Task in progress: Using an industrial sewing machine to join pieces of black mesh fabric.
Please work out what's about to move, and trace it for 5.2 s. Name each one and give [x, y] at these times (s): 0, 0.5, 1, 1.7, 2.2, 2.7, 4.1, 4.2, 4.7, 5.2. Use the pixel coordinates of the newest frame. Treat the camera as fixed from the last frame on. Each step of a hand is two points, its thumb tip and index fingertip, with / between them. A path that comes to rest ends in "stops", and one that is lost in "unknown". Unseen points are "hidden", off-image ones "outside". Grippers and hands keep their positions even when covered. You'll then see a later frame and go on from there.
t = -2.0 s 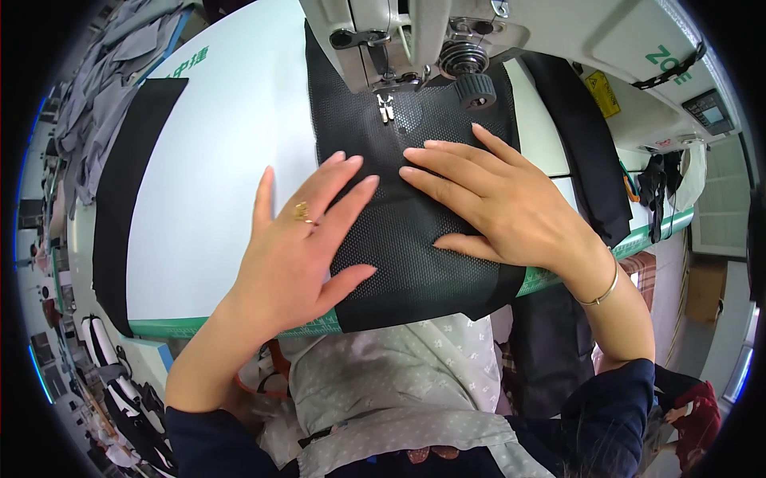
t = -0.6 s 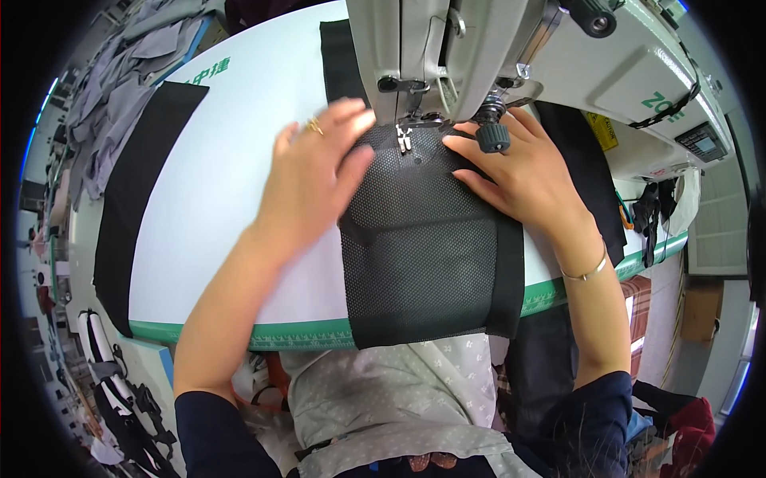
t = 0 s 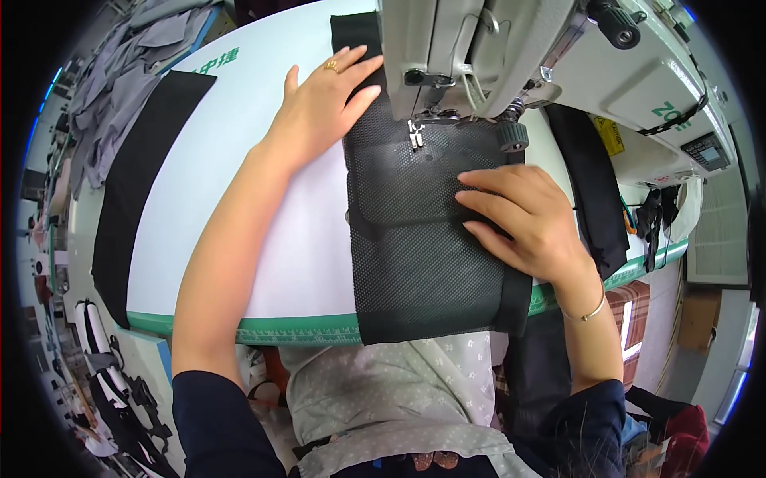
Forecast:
black mesh panel with sewn fabric strip: [429, 177] [416, 154] [401, 146] [407, 140] [383, 110] [356, 90] [331, 167] [332, 164] [324, 149] [324, 129]
left hand: [369, 95]/[372, 65] [313, 129]/[298, 83] [269, 241]/[262, 173] [361, 242]/[401, 189] [352, 202]/[394, 156] [367, 168]/[386, 133] [401, 280]/[397, 188] [400, 273]/[397, 182] [385, 242]/[403, 184] [382, 215]/[400, 164]
right hand: [470, 233]/[464, 206] [558, 244]/[551, 238] [461, 254]/[458, 200] unknown

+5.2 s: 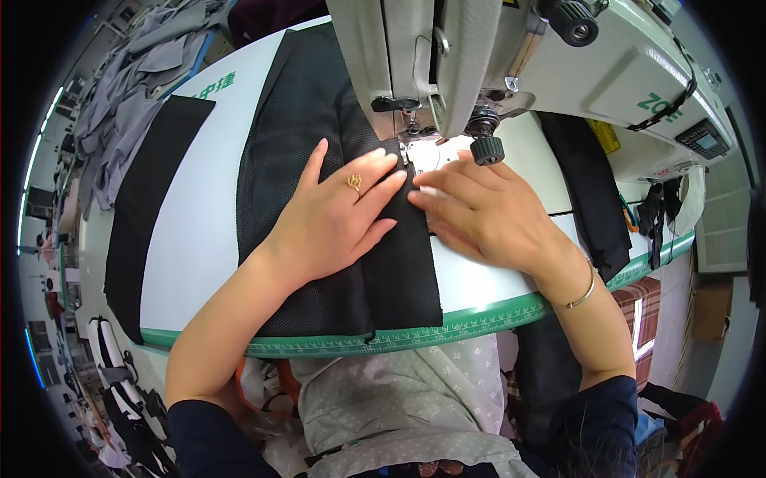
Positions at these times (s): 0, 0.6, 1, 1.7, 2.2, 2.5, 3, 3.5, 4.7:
black mesh panel with sewn fabric strip: [323, 149] [325, 136] [323, 123] [317, 110] [315, 103] [317, 104] [314, 99] [313, 101] [306, 88]
left hand: [384, 229]/[398, 179] [369, 232]/[397, 182] [373, 232]/[395, 179] [361, 209]/[396, 176] [365, 196]/[392, 178] [378, 222]/[401, 202] [369, 208]/[398, 184] [364, 199]/[400, 169] [362, 175]/[371, 139]
right hand: [436, 219]/[425, 194] [440, 217]/[426, 191] [440, 215]/[426, 189] [437, 206]/[422, 181] [439, 206]/[424, 183] [439, 221]/[429, 208] [442, 211]/[426, 192] [439, 212]/[425, 186] [451, 197]/[442, 183]

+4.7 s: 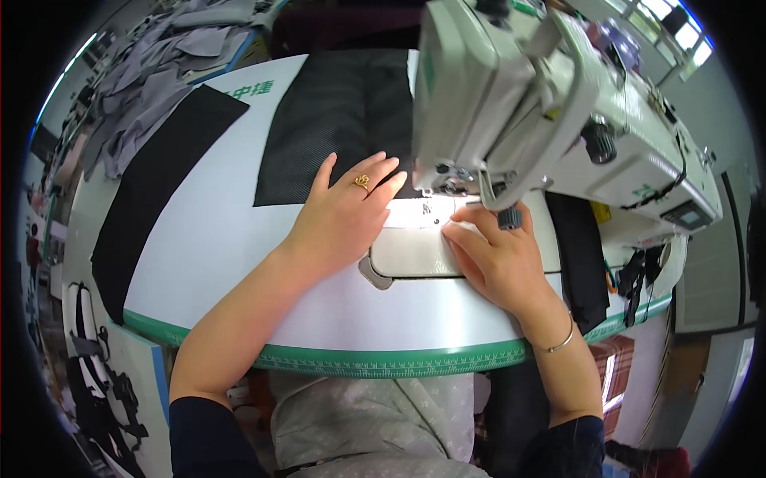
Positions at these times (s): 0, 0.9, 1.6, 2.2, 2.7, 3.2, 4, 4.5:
black mesh panel with sewn fabric strip: [345, 117] [267, 209] [305, 342] [498, 448] [524, 415] [524, 389] [540, 408] [540, 408]
left hand: [379, 211]/[395, 180] [320, 373]/[304, 302] [117, 438]/[131, 410] [500, 381]/[504, 374] [547, 363]/[553, 350] [422, 418]/[442, 401] [276, 366]/[290, 351] [141, 281]/[141, 256]
right hand: [457, 246]/[453, 232] [400, 294]/[374, 267] [339, 384]/[337, 377] outside [547, 459]/[551, 461] [518, 404]/[526, 392] unknown

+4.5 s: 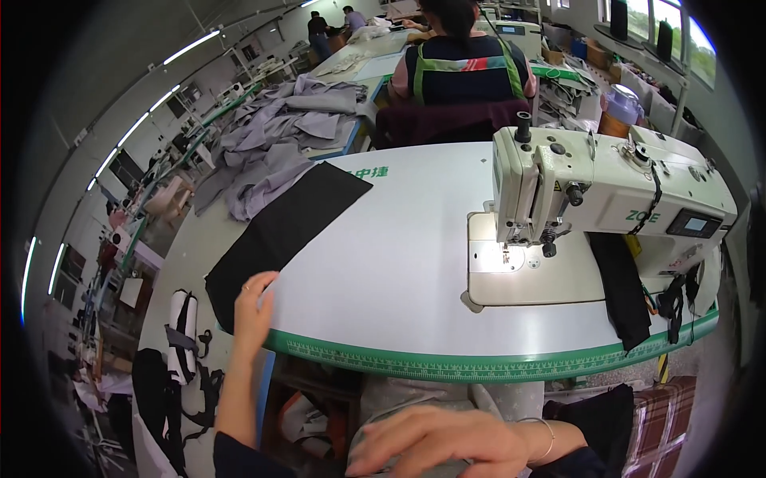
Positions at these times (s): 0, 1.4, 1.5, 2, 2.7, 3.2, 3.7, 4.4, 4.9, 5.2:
black mesh panel: [278, 232] [281, 235] [293, 246] [388, 314] [414, 334] [390, 326] [417, 319] [449, 326] [488, 308] [488, 308]
black fabric strip: [621, 287] [621, 287] [621, 287] [621, 287] [621, 287] [621, 287] [621, 287] [621, 287] [621, 277] [567, 351]
left hand: [267, 299]/[271, 280] [272, 240]/[270, 244] [308, 264]/[303, 266] [420, 366]/[433, 361] [363, 262]/[356, 254] [277, 185]/[269, 174] [414, 276]/[401, 237] [449, 287]/[457, 244] [519, 343]/[542, 320] [569, 334]/[582, 317]
right hand: outside [464, 343]/[462, 341] [456, 365]/[452, 360] [420, 394]/[412, 384] [502, 371]/[508, 362] [473, 398]/[495, 379] [496, 374]/[492, 356] [557, 359]/[560, 349] [631, 291]/[636, 287] [536, 422]/[546, 408]

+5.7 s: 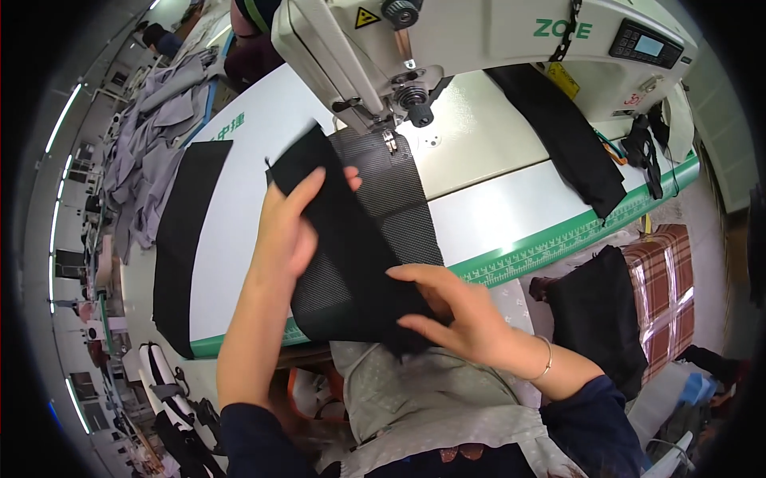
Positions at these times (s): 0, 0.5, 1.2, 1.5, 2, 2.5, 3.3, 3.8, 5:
black mesh panel: [377, 227] [377, 227] [306, 256] [306, 257] [317, 274] [324, 283] [299, 301] [100, 243] [307, 263]
black fabric strip: [353, 245] [341, 266] [356, 253] [355, 253] [357, 253] [362, 255] [342, 266] [94, 202] [368, 244]
left hand: [322, 177]/[332, 160] [309, 205]/[311, 207] [333, 178]/[322, 177] [333, 178]/[321, 178] [334, 171]/[325, 159] [335, 168]/[327, 165] [275, 179]/[272, 181] [52, 299]/[48, 289] [398, 348]/[399, 340]
right hand: [404, 325]/[398, 280] [385, 356]/[377, 339] [396, 348]/[386, 328] [396, 347]/[385, 327] [403, 344]/[392, 328] [419, 336]/[417, 327] [409, 341]/[409, 334] [142, 143]/[146, 135] [405, 352]/[392, 317]

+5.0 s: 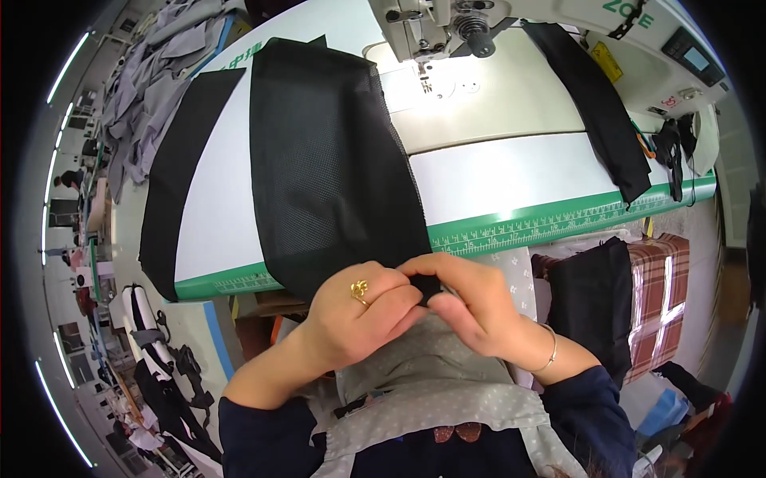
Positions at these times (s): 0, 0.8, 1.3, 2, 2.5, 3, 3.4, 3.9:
black mesh panel: [329, 179] [378, 299] [307, 216] [348, 205] [345, 199] [357, 199] [351, 196] [350, 198]
black fabric strip: [389, 179] [352, 277] [326, 164] [380, 155] [381, 156] [402, 155] [393, 154] [391, 155]
left hand: [406, 301]/[412, 291] [273, 246]/[274, 235] [229, 170]/[223, 159] [394, 138]/[392, 121] [397, 129]/[400, 114] [401, 121]/[407, 116] [407, 121]/[404, 116] [407, 120]/[405, 114]
right hand: [417, 306]/[407, 264] [504, 388]/[493, 376] [405, 167]/[406, 163] [464, 164]/[456, 142] [463, 179]/[455, 157] [465, 176]/[458, 158] [465, 175]/[460, 157] [465, 171]/[459, 146]

